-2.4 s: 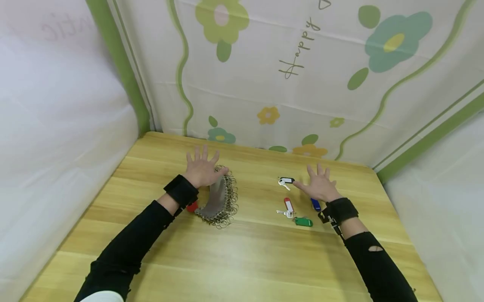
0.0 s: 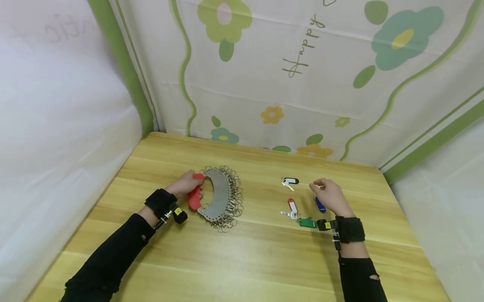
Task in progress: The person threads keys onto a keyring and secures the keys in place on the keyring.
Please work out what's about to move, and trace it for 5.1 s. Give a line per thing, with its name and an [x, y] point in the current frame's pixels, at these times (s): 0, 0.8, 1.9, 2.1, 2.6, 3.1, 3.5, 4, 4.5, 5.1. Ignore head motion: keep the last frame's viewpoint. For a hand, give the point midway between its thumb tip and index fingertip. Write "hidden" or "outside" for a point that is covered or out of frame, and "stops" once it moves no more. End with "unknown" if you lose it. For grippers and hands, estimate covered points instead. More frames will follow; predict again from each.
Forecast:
metal key organizer with red handle: [218, 197] [219, 193] [240, 187] [230, 192] [214, 193] stops
left hand: [200, 180] [201, 173] [221, 169] [211, 173] [195, 179] [194, 180] [193, 178] [205, 169] [228, 189] [232, 188]
right hand: [313, 185] [313, 185] [308, 187] [310, 188] [310, 187] [309, 186] [308, 187] [302, 185] [291, 182] [283, 182]

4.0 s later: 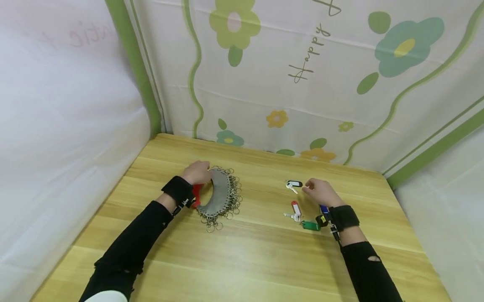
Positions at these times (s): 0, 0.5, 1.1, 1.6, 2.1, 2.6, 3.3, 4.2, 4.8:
key with black tag: [294, 185] [294, 185] [286, 185] [286, 184] [281, 185] [273, 182] [268, 186] [252, 181] [245, 185]
left hand: [210, 170] [232, 190] [237, 189] [235, 186] [238, 188] [239, 186] [239, 183] [240, 184] [236, 177]
right hand: [306, 188] [294, 185] [286, 185] [286, 184] [280, 180] [273, 180] [266, 178] [247, 176] [240, 180]

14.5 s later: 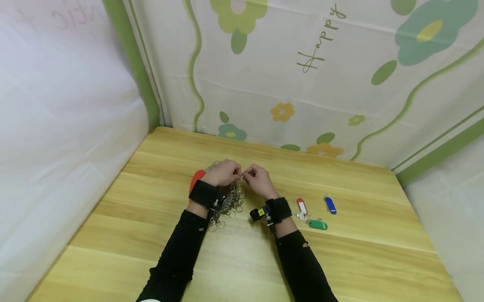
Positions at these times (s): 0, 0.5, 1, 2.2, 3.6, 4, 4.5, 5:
left hand: [239, 178] [239, 177] [239, 178] [240, 179] [239, 178] [241, 177] [234, 176] [231, 184]

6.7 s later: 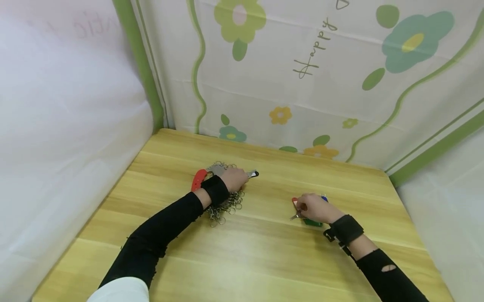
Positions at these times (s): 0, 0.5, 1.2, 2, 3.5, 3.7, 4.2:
key with red tag: [296, 207] [291, 200] [283, 191] [260, 183] [248, 174] stops
left hand: [241, 187] [244, 185] [246, 186] [241, 179] stops
right hand: [299, 214] [296, 204] [285, 188] [264, 178] [247, 174] [244, 175] [242, 178]

